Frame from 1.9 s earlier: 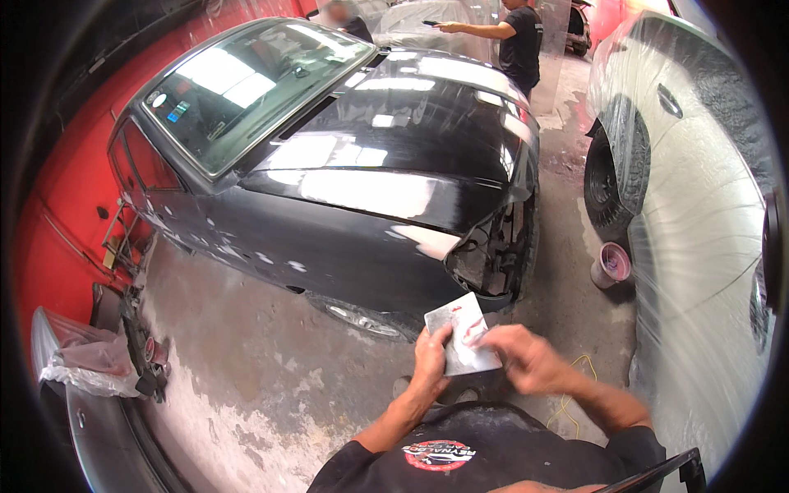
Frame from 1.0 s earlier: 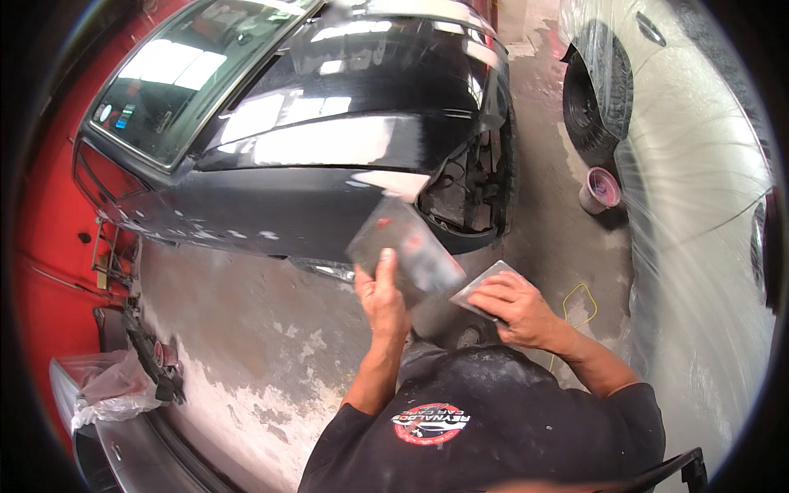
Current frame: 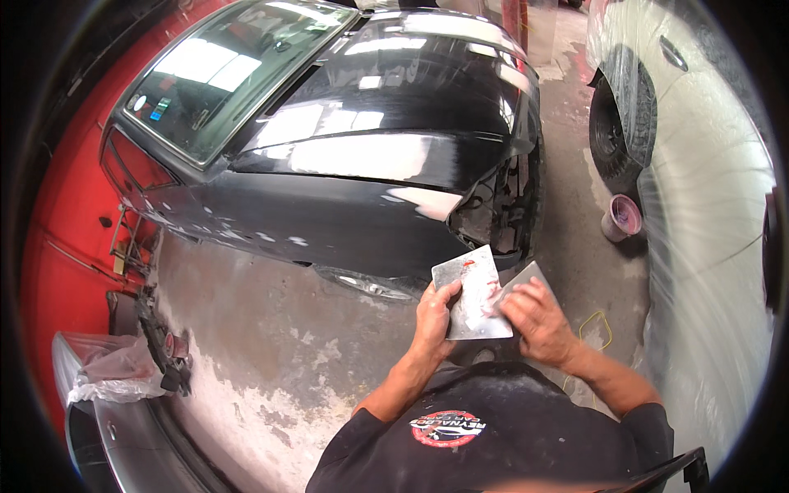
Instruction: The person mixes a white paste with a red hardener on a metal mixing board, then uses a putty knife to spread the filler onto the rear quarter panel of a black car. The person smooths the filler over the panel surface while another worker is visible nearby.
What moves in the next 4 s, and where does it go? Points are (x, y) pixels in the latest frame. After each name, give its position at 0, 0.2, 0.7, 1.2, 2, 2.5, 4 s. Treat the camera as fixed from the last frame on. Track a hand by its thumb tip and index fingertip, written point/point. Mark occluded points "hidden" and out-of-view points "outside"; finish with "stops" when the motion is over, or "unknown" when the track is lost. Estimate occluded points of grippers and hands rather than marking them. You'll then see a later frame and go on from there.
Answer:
metal mixing board with filler: (472, 293) (464, 286) (452, 271) (485, 308) (480, 309) (484, 308) (473, 312)
flat metal putty knife: (523, 291) (537, 265) (513, 310) (542, 298) (565, 307) (526, 315) (542, 287)
left hand: (456, 282)/(459, 270) (447, 276)/(454, 262) (442, 269)/(434, 250) (472, 296)/(473, 286) (463, 294)/(468, 284) (471, 296)/(473, 281) (462, 302)/(463, 288)
right hand: (521, 327)/(503, 308) (548, 300)/(529, 274) (514, 340)/(493, 321) (554, 324)/(530, 301) (550, 340)/(531, 316) (542, 345)/(514, 317) (546, 325)/(529, 302)

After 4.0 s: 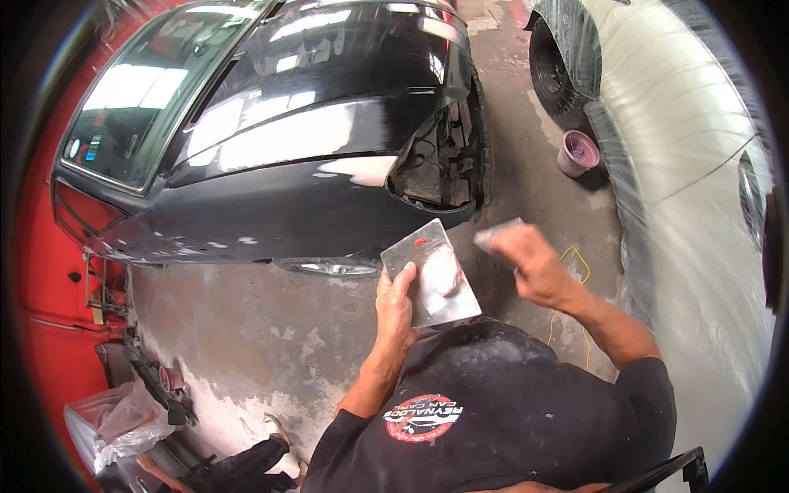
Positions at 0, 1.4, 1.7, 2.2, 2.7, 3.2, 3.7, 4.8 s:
metal mixing board with filler: (430, 275) (359, 240) (431, 269) (418, 261) (429, 255) (413, 257) (432, 275) (402, 258)
flat metal putty knife: (499, 235) (464, 266) (468, 254) (461, 280) (466, 255) (477, 289) (490, 272) (464, 286)
left hand: (415, 267)/(415, 252) (360, 248)/(336, 222) (410, 254)/(409, 239) (401, 255)/(405, 240) (417, 263)/(417, 233) (394, 249)/(390, 232) (417, 264)/(416, 245) (387, 256)/(375, 231)
right hand: (513, 275)/(487, 254) (485, 288)/(458, 273) (495, 280)/(465, 267) (488, 306)/(444, 287) (481, 286)/(455, 263) (489, 319)/(472, 310) (506, 289)/(464, 268) (483, 315)/(449, 300)

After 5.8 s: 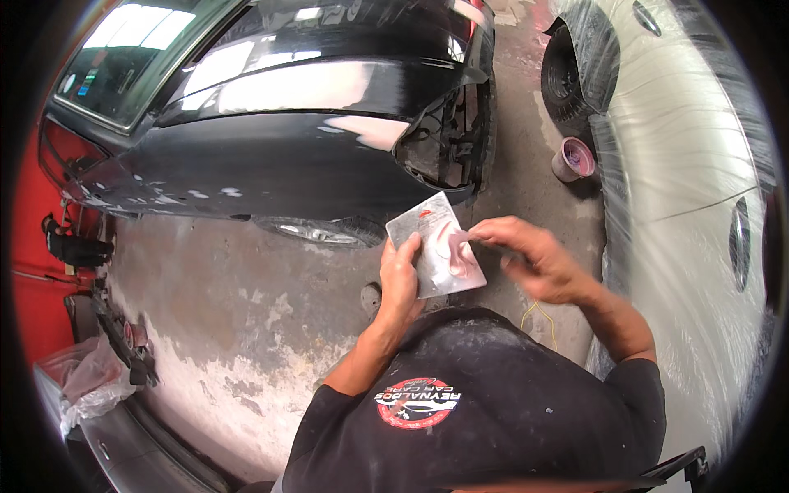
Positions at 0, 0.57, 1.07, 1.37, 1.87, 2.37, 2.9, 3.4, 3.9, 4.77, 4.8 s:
metal mixing board with filler: (435, 246) (434, 241) (377, 239) (327, 269) (232, 264) (189, 186) (150, 128) (155, 119) (154, 122) stops
flat metal putty knife: (483, 243) (468, 238) (450, 276) (388, 231) (228, 249) (217, 172) (163, 166) (261, 45) (250, 44) (233, 65) (234, 59)
left hand: (415, 234)/(417, 221) (422, 238)/(424, 212) (355, 232)/(354, 215) (307, 265)/(308, 249) (216, 259)/(221, 245) (174, 187)/(179, 174) (135, 133)/(140, 122) (144, 120)/(153, 107) (141, 124)/(150, 112) stops
right hand: (503, 285)/(476, 236) (481, 268)/(461, 243) (456, 309)/(443, 295) (421, 262)/(379, 238) (256, 281)/(216, 262) (224, 207)/(201, 191) (167, 198)/(151, 171) (265, 47)/(261, 41) (253, 46)/(251, 40) (235, 77)/(229, 63) (238, 66)/(232, 54)

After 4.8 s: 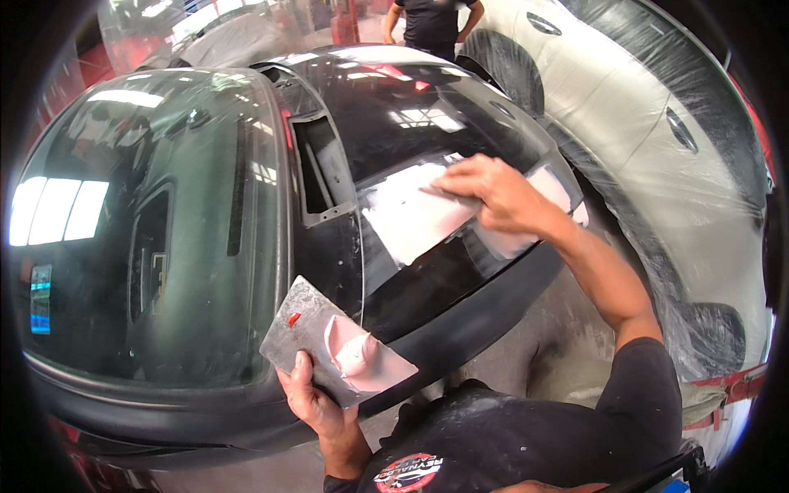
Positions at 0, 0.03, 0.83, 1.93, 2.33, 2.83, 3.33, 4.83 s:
metal mixing board with filler: (335, 344) (335, 343) (336, 334) (335, 329) (337, 315) (299, 337) (299, 361) (305, 366)
flat metal putty knife: (451, 194) (441, 185) (462, 241) (453, 244) (459, 321) (427, 337) (385, 178) (394, 226)
left hand: (294, 360)/(287, 327) (295, 361)/(287, 327) (298, 351)/(291, 319) (297, 343)/(291, 313) (305, 331)/(293, 301) (270, 364)/(248, 340) (278, 392)/(250, 355) (282, 394)/(248, 361)
right hand: (473, 208)/(436, 192) (466, 193)/(429, 178) (488, 251)/(447, 234) (472, 259)/(434, 241) (477, 342)/(445, 333) (452, 362)/(406, 355) (418, 181)/(387, 175) (416, 227)/(384, 214)

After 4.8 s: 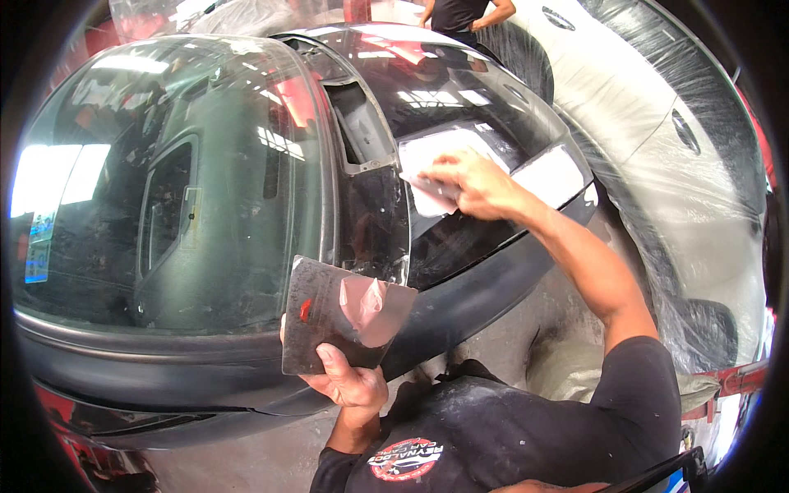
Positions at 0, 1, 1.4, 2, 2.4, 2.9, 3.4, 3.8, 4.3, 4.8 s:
metal mixing board with filler: (345, 317) (340, 327) (337, 327) (332, 324) (322, 335) (313, 338) (311, 340) (310, 346) (308, 349) (316, 342)
flat metal putty knife: (430, 186) (430, 153) (420, 158) (477, 226) (465, 137) (459, 147) (515, 193) (468, 128) (490, 156) (504, 119)
left hand: (321, 347)/(279, 315) (309, 356)/(280, 325) (304, 357)/(274, 324) (298, 355)/(268, 324) (291, 364)/(264, 336) (289, 369)/(261, 348) (282, 367)/(258, 346) (280, 377)/(256, 355) (275, 377)/(252, 354) (286, 370)/(261, 347)
right hand: (451, 189)/(421, 175) (450, 159)/(417, 147) (440, 167)/(411, 155) (505, 231)/(462, 205) (490, 147)/(450, 132) (482, 151)/(449, 135) (531, 199)/(499, 174) (495, 129)/(465, 124) (515, 161)/(484, 149) (533, 139)/(506, 114)

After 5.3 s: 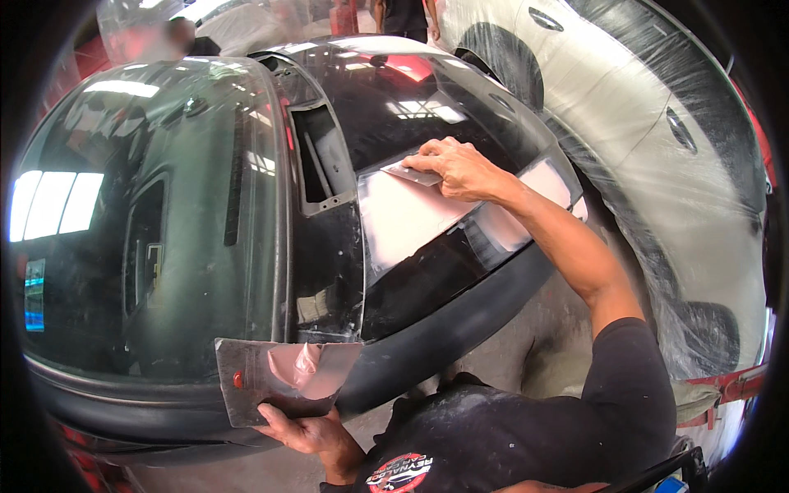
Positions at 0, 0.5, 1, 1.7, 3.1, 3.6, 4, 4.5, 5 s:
metal mixing board with filler: (285, 380) (269, 380) (341, 329) (311, 344) (336, 358) (308, 354) (312, 354) (312, 352) (427, 355)
flat metal putty knife: (414, 173) (472, 238) (466, 370) (404, 168) (469, 339) (449, 254) (446, 255) (446, 255) (582, 321)
left hand: (252, 410)/(230, 384) (240, 407)/(223, 381) (302, 341)/(320, 313) (270, 349)/(277, 321) (289, 354)/(304, 329) (268, 353)/(286, 330) (266, 356)/(282, 332) (266, 355)/(283, 330) (392, 350)/(400, 317)
right hand: (442, 177)/(405, 166) (498, 244)/(459, 228) (477, 404)/(453, 416) (435, 173)/(398, 161) (479, 365)/(446, 366) (468, 275)/(431, 257) (469, 276)/(429, 257) (473, 272)/(429, 259) (594, 345)/(582, 314)

